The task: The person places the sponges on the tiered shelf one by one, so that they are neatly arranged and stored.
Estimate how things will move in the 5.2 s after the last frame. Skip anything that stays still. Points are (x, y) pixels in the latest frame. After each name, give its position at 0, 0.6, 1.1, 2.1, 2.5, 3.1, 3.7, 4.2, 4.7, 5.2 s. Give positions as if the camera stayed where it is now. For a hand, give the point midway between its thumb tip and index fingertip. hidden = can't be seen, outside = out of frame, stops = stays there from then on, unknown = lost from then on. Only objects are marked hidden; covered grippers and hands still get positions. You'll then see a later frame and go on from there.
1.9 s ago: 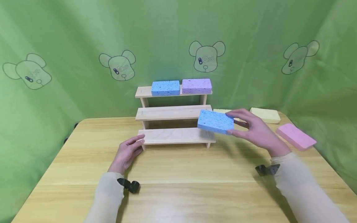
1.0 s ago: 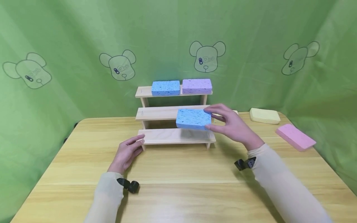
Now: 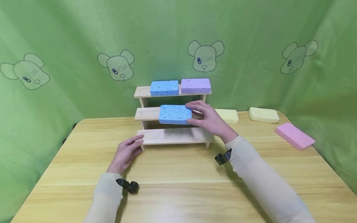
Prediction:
blue sponge: (175, 114) (170, 113) (165, 111) stops
right hand: (195, 114) (189, 111) (184, 109) (185, 111) (192, 112) (214, 109) (235, 112) (243, 115) stops

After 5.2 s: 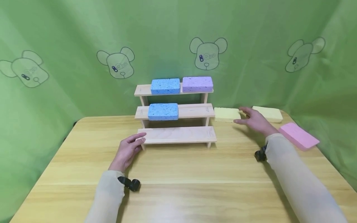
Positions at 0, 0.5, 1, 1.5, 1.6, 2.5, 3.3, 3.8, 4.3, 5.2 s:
pale yellow sponge: (228, 114) (228, 114) (228, 114) (228, 115) (228, 115) (234, 116) (238, 120) (241, 123) (243, 125) (241, 121)
right hand: (244, 114) (243, 112) (242, 113) (241, 115) (242, 115) (249, 116) (255, 119) (258, 123) (260, 124) (259, 121)

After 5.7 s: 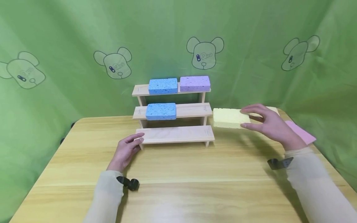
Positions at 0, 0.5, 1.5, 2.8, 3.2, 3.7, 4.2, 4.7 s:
pale yellow sponge: (231, 118) (230, 114) (211, 110) (197, 109) stops
right hand: (249, 118) (248, 115) (230, 110) (214, 109) (214, 108) (213, 108) (223, 105) (241, 107)

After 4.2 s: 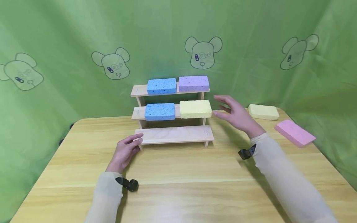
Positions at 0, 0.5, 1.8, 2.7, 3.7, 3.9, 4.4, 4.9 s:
pink sponge: (295, 133) (295, 133) (295, 133) (295, 133) (291, 133) (290, 133) (286, 128) (276, 128)
right hand: (222, 105) (239, 107) (290, 122) (302, 132) (304, 136) (304, 135) (300, 132) (292, 130)

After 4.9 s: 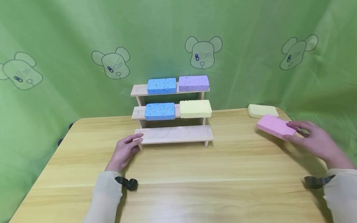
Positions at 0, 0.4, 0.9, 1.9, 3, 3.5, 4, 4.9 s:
pink sponge: (277, 127) (270, 126) (262, 126) (244, 128) (226, 130) (216, 134) (209, 134) (194, 136)
right hand: (292, 130) (287, 129) (280, 129) (262, 130) (245, 131) (235, 133) (228, 133) (212, 134)

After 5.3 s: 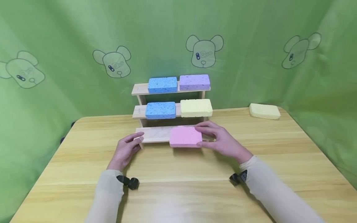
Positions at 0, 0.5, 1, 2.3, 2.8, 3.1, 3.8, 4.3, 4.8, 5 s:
pink sponge: (186, 137) (175, 137) (168, 136) (161, 136) stops
right hand: (204, 135) (194, 136) (186, 135) (182, 135) (195, 136) (203, 135) (218, 132) (229, 128) (241, 126) (246, 125)

